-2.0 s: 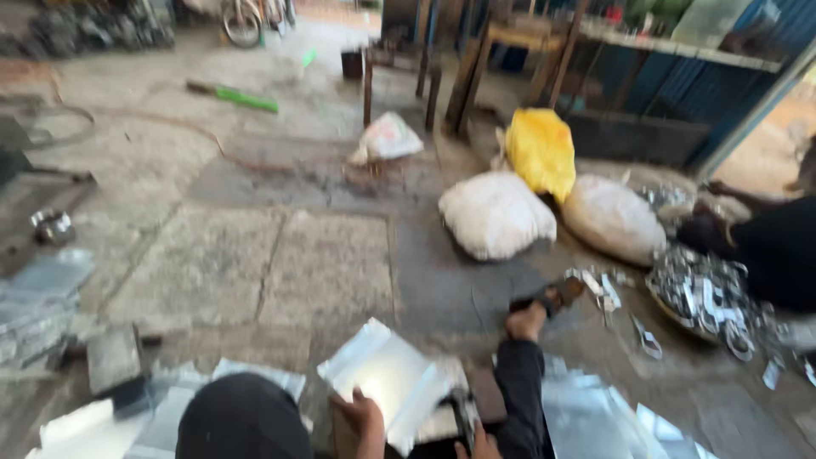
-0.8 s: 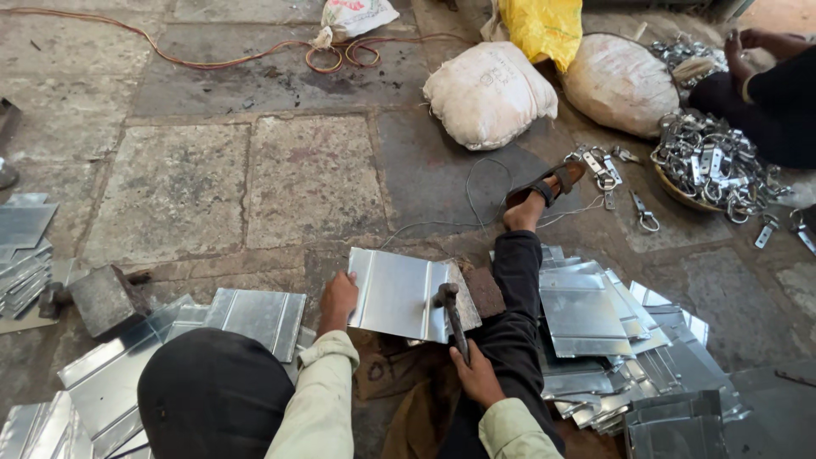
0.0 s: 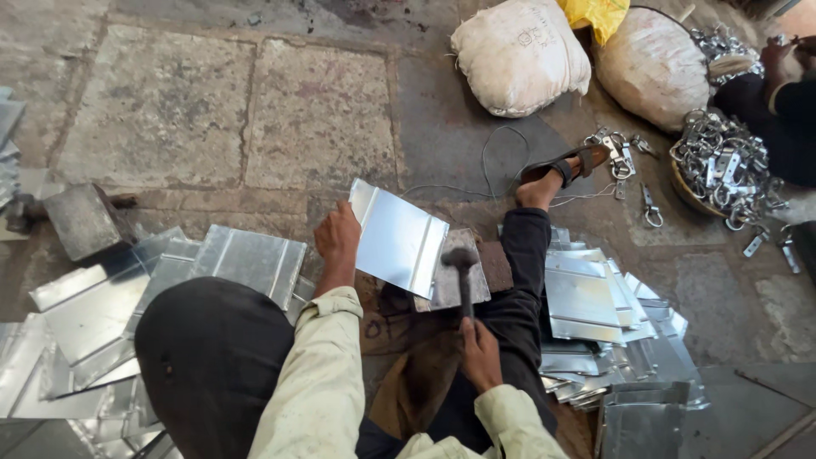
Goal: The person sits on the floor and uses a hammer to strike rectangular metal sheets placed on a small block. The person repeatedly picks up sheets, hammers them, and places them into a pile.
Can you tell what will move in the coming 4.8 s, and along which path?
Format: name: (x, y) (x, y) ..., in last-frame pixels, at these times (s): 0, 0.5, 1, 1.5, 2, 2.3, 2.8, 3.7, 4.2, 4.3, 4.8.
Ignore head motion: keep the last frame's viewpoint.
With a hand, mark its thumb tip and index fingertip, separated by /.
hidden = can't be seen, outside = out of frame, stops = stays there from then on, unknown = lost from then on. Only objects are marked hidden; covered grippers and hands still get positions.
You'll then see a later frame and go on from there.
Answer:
hammer: (464, 284) (460, 295) (579, 315) (692, 306) (541, 247) (613, 339) (691, 336) (484, 276) (597, 264) (515, 257) (480, 254)
left hand: (349, 204)/(343, 210) (348, 208)/(344, 213) (353, 204)/(347, 210) (358, 208)/(352, 212) (360, 215)/(354, 219) (358, 214)/(353, 219) (356, 217)/(352, 224) stops
right hand: (466, 319)/(458, 332) (466, 328)/(463, 332) (529, 317)/(517, 307) (600, 333)/(570, 316) (528, 298)/(514, 313) (539, 316)/(523, 303) (643, 342)/(587, 318) (487, 303)/(480, 308) (550, 294)/(526, 296) (497, 293)/(486, 304) (492, 280)/(486, 300)

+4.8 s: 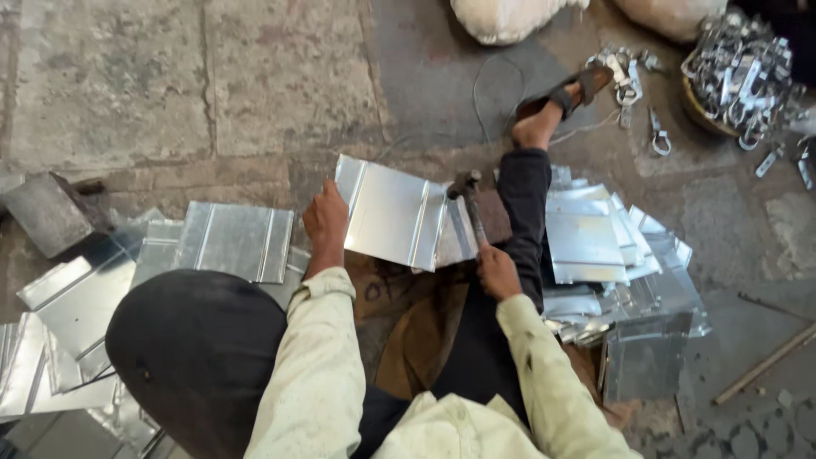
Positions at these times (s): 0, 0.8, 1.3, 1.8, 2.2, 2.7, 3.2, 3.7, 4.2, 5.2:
hammer: (473, 210) (532, 224) (524, 213) (542, 216) (543, 192) (490, 210) (466, 243) (491, 248) (463, 234) (447, 227)
ribbed rectangular metal sheet: (390, 213) (388, 209) (385, 213) (385, 209) (383, 210) (384, 203) (387, 208) (385, 204) (378, 197) (378, 192)
left hand: (335, 184)/(332, 188) (332, 188)/(328, 193) (330, 191)/(327, 194) (328, 193)/(325, 196) (329, 191)/(325, 196) (329, 187)/(325, 192) (333, 190)/(329, 193) (331, 185)/(328, 192) (330, 185)/(321, 184) (359, 198)/(312, 189)
right hand: (487, 236)/(481, 257) (506, 257)/(490, 268) (502, 249)/(493, 259) (520, 269)/(499, 275) (540, 258)/(523, 278) (500, 261)/(490, 282) (478, 287)/(471, 301) (486, 289)/(483, 293) (466, 265)/(462, 285) (450, 250)/(447, 253)

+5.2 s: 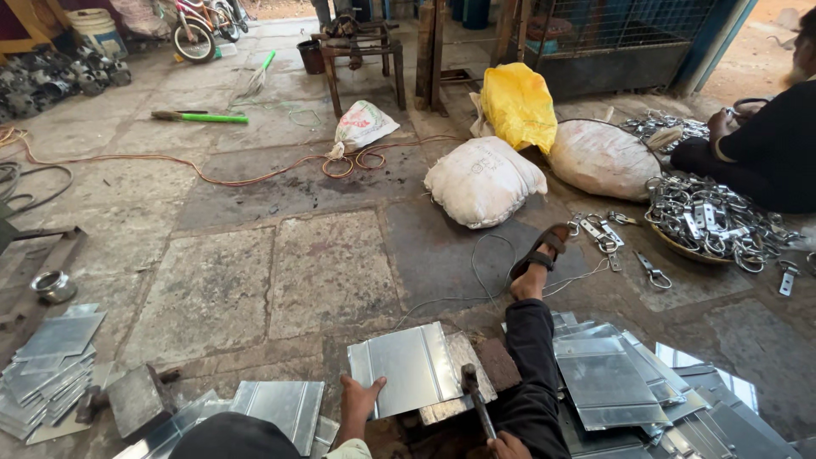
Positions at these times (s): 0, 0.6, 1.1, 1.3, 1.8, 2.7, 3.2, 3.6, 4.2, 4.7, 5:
hammer: (477, 398) (478, 403) (480, 403) (478, 401) (482, 406) (466, 387) (474, 366) (485, 387) (492, 421) (509, 422) (505, 423)
ribbed rectangular metal sheet: (404, 370) (404, 375) (406, 374) (401, 370) (404, 369) (392, 367) (396, 377) (399, 382) (389, 383) (421, 387) (437, 393)
left hand: (387, 377)/(346, 375) (387, 380)/(347, 382) (385, 373)/(358, 380) (382, 373)/(355, 379) (382, 367)/(353, 374) (376, 375)/(343, 383) (376, 374)/(342, 380) (379, 384)/(344, 383) (347, 394)/(347, 401) (425, 417)/(427, 420) (426, 417)/(419, 420)
right hand: (485, 424)/(484, 428) (471, 423)/(479, 424) (470, 425)/(481, 415) (477, 430)/(485, 410) (481, 438)/(488, 426) (489, 422)/(486, 440) (494, 397)/(492, 423) (492, 417)/(491, 444) (488, 445)/outside (504, 440)/outside (506, 447)/outside

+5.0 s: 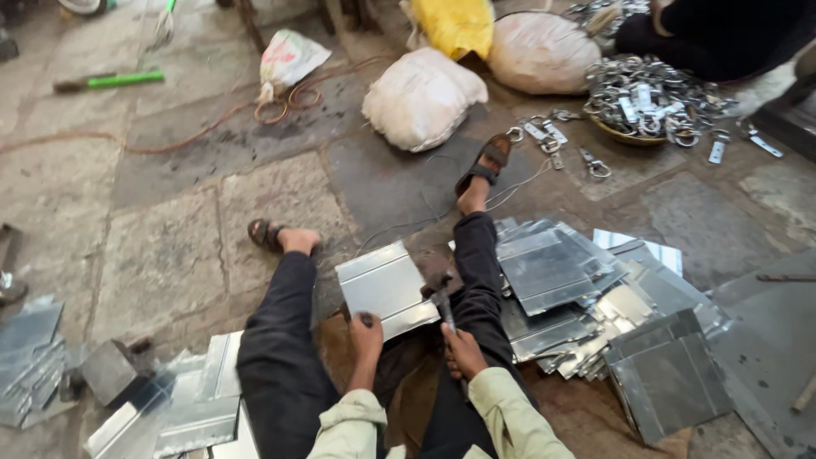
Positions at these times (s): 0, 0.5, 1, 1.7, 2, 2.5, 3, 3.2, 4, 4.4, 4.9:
hammer: (444, 306) (435, 298) (429, 307) (566, 279) (479, 260) (438, 293) (488, 295) (449, 261) (537, 252) (414, 289) (435, 307)
ribbed rectangular metal sheet: (386, 292) (391, 289) (368, 259) (376, 254) (378, 251) (383, 253) stops
left hand: (377, 313)/(372, 317) (375, 293)/(349, 289) (357, 267)/(331, 272) (363, 261)/(340, 264) (367, 263)/(339, 266) (374, 265)/(347, 268) stops
right hand: (445, 325)/(449, 344) (440, 325)/(440, 341) (436, 333)/(437, 350) (531, 290)/(510, 277) (502, 302)/(504, 323) (465, 314)/(463, 331) (482, 299)/(481, 289) (455, 313)/(458, 298) (536, 272)/(504, 273) (438, 317)/(438, 335) (424, 330)/(432, 340)

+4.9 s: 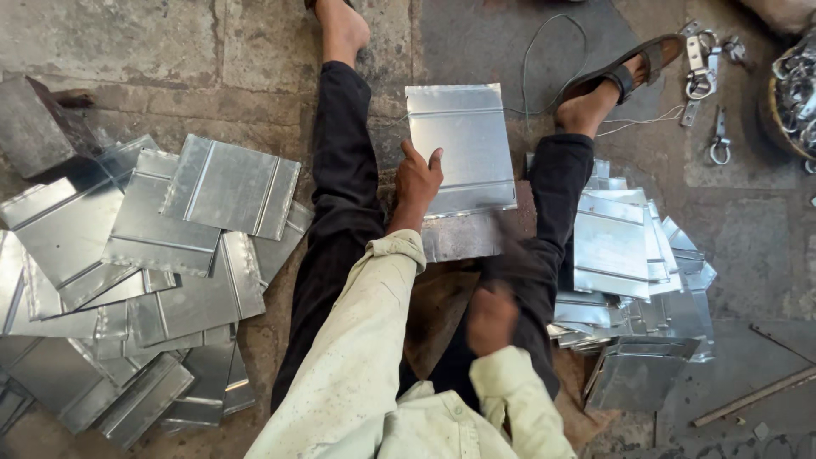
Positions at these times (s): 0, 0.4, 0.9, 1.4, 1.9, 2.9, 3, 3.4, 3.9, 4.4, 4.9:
hammer: (502, 261) (628, 290) (531, 238) (482, 240) (485, 228) (502, 212) (554, 228) (498, 227) (512, 220) (515, 224) (531, 220)
ribbed rectangular metal sheet: (460, 149) (464, 154) (463, 151) (462, 152) (459, 145) (417, 144) (419, 162) (413, 167) (408, 165) (408, 174) (417, 170)
left hand: (439, 151)/(405, 143) (442, 154)/(414, 149) (441, 152)/(414, 146) (441, 149)/(409, 141) (436, 148)/(404, 138) (398, 171)/(363, 163) (397, 172)/(363, 164) (393, 181)/(359, 172) (391, 183)/(359, 174) (392, 184)/(360, 174) (397, 178)/(366, 167)
right hand: (482, 283)/(482, 292) (569, 333)/(543, 310) (517, 289)/(502, 294) (481, 278)/(477, 285) (496, 265)/(493, 273) (511, 254)/(503, 271) (543, 280)/(530, 291) (510, 272)/(508, 277) (519, 258)/(516, 271) (514, 260)/(507, 275) (529, 263)/(521, 277)

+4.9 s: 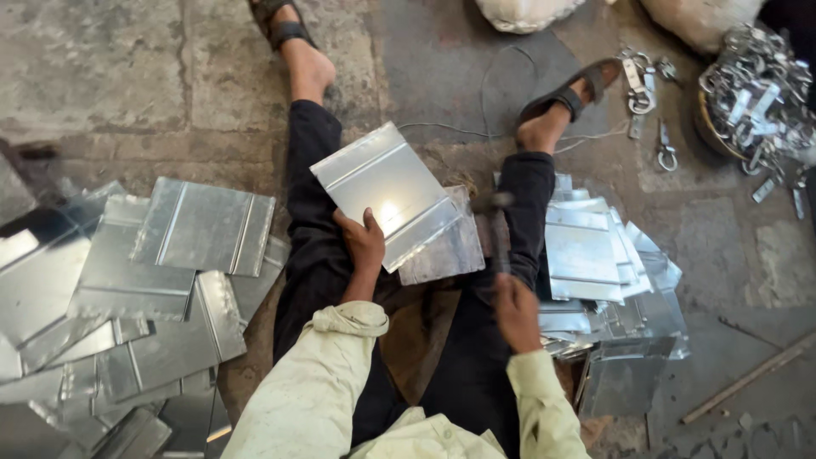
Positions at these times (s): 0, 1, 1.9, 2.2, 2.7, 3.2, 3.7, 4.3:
hammer: (498, 232) (481, 249) (453, 251) (464, 251) (487, 220) (529, 242) (468, 240) (480, 268)
ribbed rectangular metal sheet: (388, 196) (387, 202) (386, 188) (385, 196) (382, 180) (395, 180) (400, 172) (381, 208)
left hand: (369, 205)/(338, 198) (370, 208)/(338, 202) (368, 206)/(335, 199) (367, 208)/(336, 200) (364, 203)/(330, 197) (376, 194)/(342, 189) (380, 191)/(345, 190) (379, 249)/(347, 238)
right hand: (502, 272)/(496, 287) (491, 283)/(483, 301) (474, 289)/(471, 299) (474, 284)/(474, 295) (484, 273)/(477, 288) (512, 292)/(491, 302) (471, 287)/(471, 299) (475, 298)/(466, 310)

